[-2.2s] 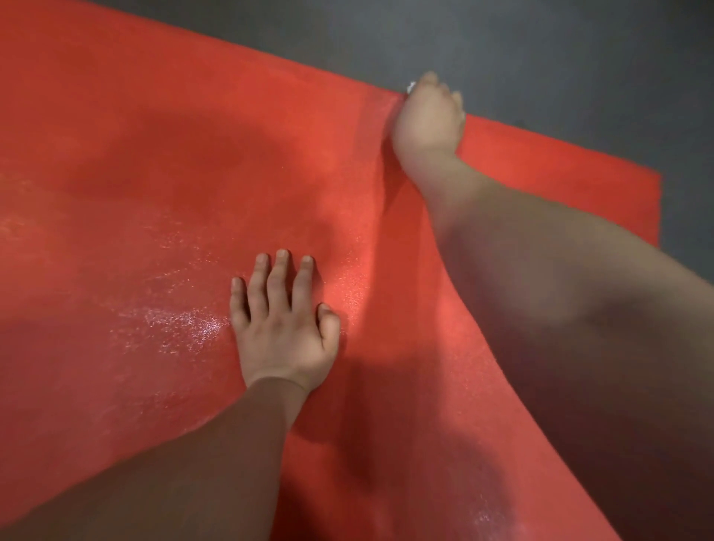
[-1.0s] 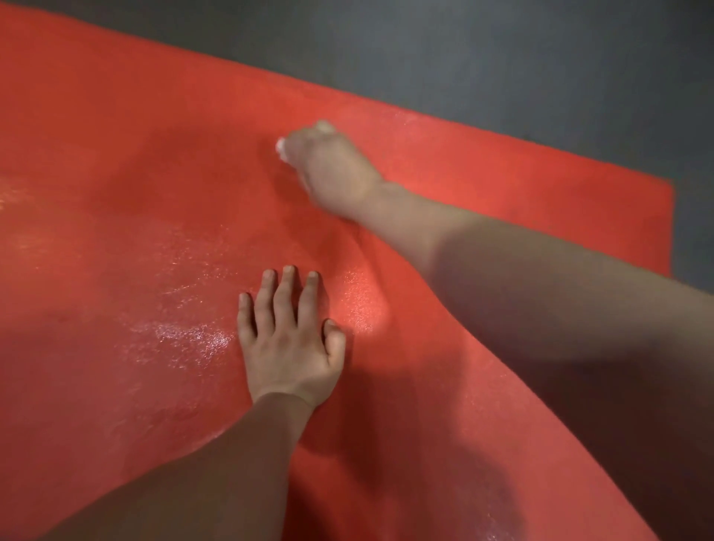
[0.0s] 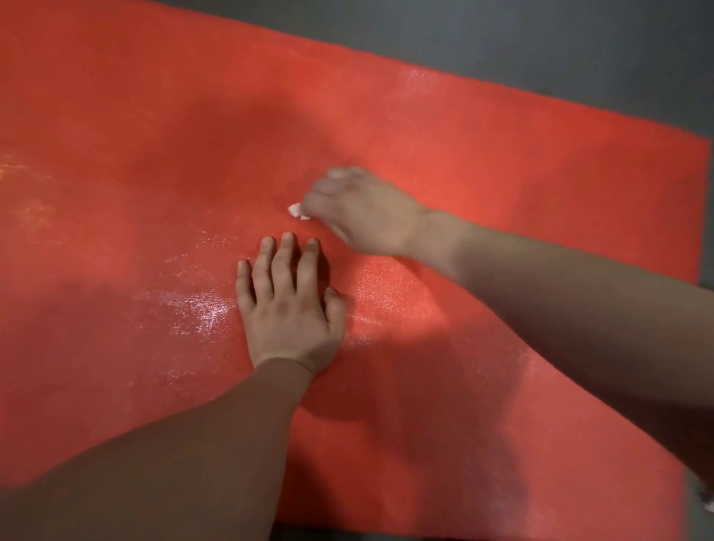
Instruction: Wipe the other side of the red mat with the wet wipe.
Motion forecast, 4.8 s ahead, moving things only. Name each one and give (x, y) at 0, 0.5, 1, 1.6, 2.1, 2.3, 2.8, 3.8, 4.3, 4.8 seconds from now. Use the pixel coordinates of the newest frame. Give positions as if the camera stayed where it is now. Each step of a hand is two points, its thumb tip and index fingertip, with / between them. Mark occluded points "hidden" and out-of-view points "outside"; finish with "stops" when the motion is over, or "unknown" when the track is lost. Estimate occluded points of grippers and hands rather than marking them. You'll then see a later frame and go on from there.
white wet wipe: (297, 211) (337, 243) (367, 209) (351, 201) (356, 185) (380, 120) (370, 100) (325, 121) (357, 153) (387, 165)
left hand: (326, 290)/(302, 242) (326, 291)/(303, 242) (324, 291)/(301, 242) (260, 270)/(240, 220) (251, 272)/(224, 221) stops
right hand: (325, 219)/(309, 218) (356, 247)/(345, 249) (376, 187)/(378, 175) (364, 210)/(358, 203) (372, 189)/(358, 189) (398, 129)/(390, 130) (386, 111)/(368, 105) (340, 124)/(332, 132) (377, 152)/(366, 153) (403, 158)/(393, 161)

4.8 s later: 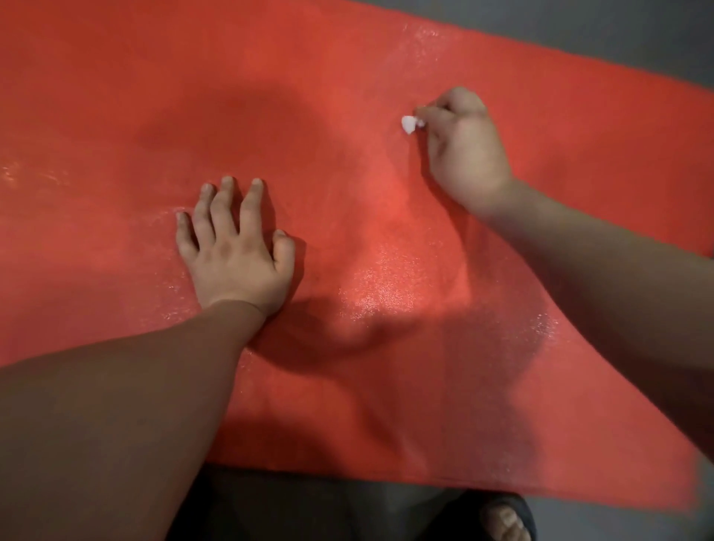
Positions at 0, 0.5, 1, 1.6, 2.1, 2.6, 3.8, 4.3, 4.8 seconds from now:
white wet wipe: (411, 124) (421, 156) (395, 288) (462, 261) (437, 251) (376, 262) (335, 278) (315, 297) (308, 248)
left hand: (276, 233)/(248, 182) (276, 234)/(249, 183) (276, 238)/(253, 189) (278, 316)/(253, 269) (287, 317)/(254, 269) stops
right hand: (428, 115)/(416, 120) (440, 152)/(426, 151) (409, 289)/(394, 283) (483, 266)/(464, 256) (456, 257)/(449, 251) (393, 264)/(382, 259) (346, 284)/(341, 272) (328, 305)/(323, 293) (323, 252)/(315, 245)

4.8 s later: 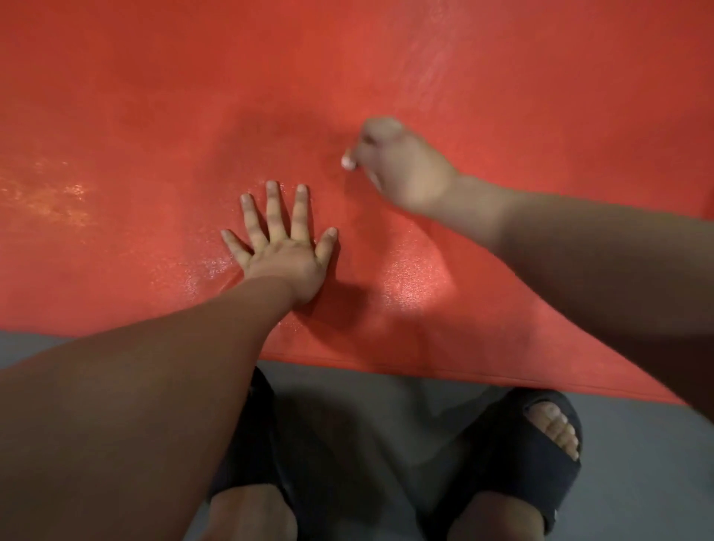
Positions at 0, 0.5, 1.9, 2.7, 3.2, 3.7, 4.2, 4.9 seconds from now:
white wet wipe: (348, 162) (342, 121) (379, 244) (373, 294) hidden hidden hidden hidden
left hand: (333, 228)/(301, 186) (333, 228)/(301, 185) (333, 230)/(301, 188) (227, 264)/(196, 246) unknown
right hand: (363, 161)/(354, 161) (363, 119)/(355, 124) (400, 250)/(386, 244) (366, 301)/(394, 276) unknown

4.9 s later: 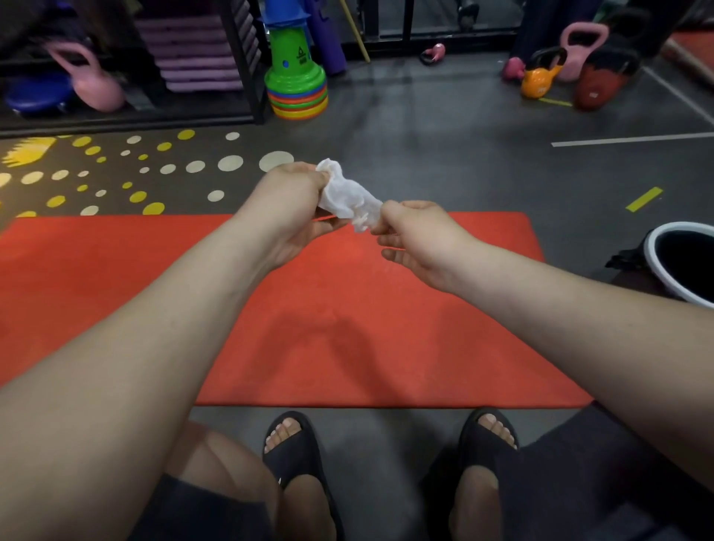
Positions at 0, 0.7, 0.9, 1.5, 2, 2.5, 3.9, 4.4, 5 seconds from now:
white wet wipe: (349, 197) (325, 198) (338, 217) (352, 234) (372, 235) (377, 233) (377, 223) (381, 235) (372, 264)
left hand: (328, 182)/(340, 178) (289, 167)/(294, 154) (333, 162)/(349, 168) (351, 188)/(344, 200) (362, 213)/(348, 195) (363, 238)/(361, 222) (358, 232)/(358, 216) (359, 241)/(358, 244) (286, 246)/(294, 255)
right hand: (378, 218)/(377, 218) (389, 241)/(380, 241) (376, 223)/(358, 200) (360, 233)/(368, 237) (387, 207)/(398, 211) (385, 236)/(379, 207) (400, 222)/(392, 209) (403, 242)/(407, 228) (381, 262)/(373, 263)

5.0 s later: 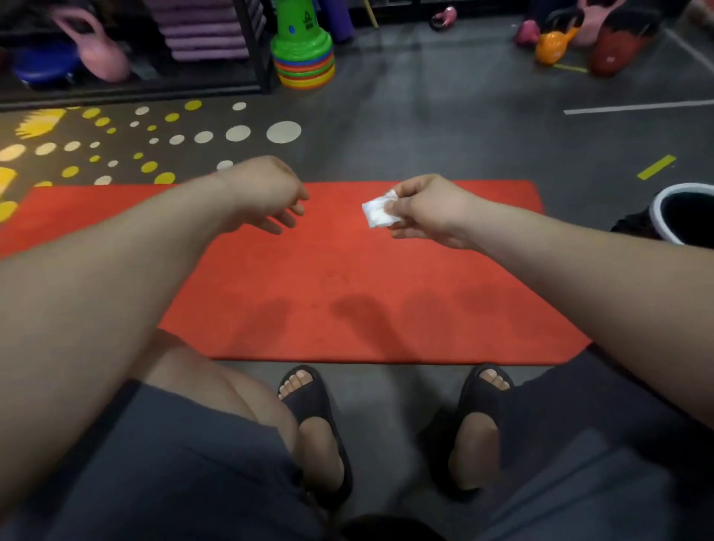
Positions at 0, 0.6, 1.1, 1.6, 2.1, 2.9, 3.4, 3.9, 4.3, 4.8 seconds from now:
white wet wipe: (380, 211) (392, 305) (391, 302) (370, 304) (348, 314) (355, 278) (358, 268) (353, 339) (407, 340) (399, 345)
left hand: (300, 192)/(307, 202) (308, 297)/(313, 300) (322, 321)/(321, 316) (317, 331)/(323, 312) (317, 334)/(324, 310) (315, 341)/(318, 317) (316, 340)/(317, 316) (313, 340)/(317, 317) (319, 341)/(318, 318) (324, 341)/(319, 319)
right hand: (389, 210)/(382, 210) (398, 304)/(399, 307) (395, 310)/(392, 307) (373, 306)/(371, 312) (352, 319)/(351, 322) (359, 275)/(360, 279) (366, 270)/(363, 272) (361, 343)/(355, 340) (410, 347)/(404, 344) (402, 351)/(399, 348)

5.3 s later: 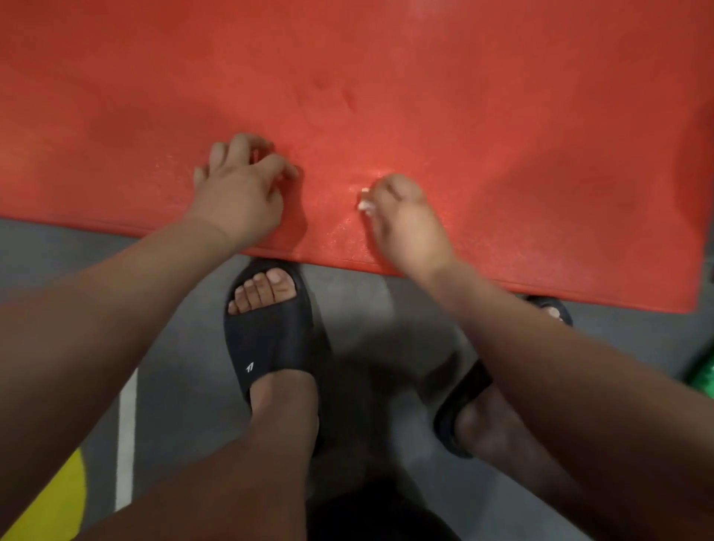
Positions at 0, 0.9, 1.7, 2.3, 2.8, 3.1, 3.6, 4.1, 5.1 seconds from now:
white wet wipe: (366, 202) (337, 167) (344, 99) (307, 144) (298, 143) (322, 87) (286, 150) (274, 198) (303, 128)
left hand: (272, 190)/(290, 175) (268, 125)/(258, 82) (267, 124)/(253, 83) (267, 129)/(255, 83) (260, 131)/(252, 85) (259, 132)/(250, 87) (247, 144)/(236, 102) (239, 152)/(234, 110) (229, 202)/(201, 137)
right hand: (372, 202)/(371, 200) (345, 169)/(339, 168) (350, 102)/(342, 109) (318, 151)/(308, 146) (311, 146)/(301, 142) (330, 98)/(329, 97) (292, 150)/(292, 158) (287, 201)/(279, 201) (317, 133)/(311, 138)

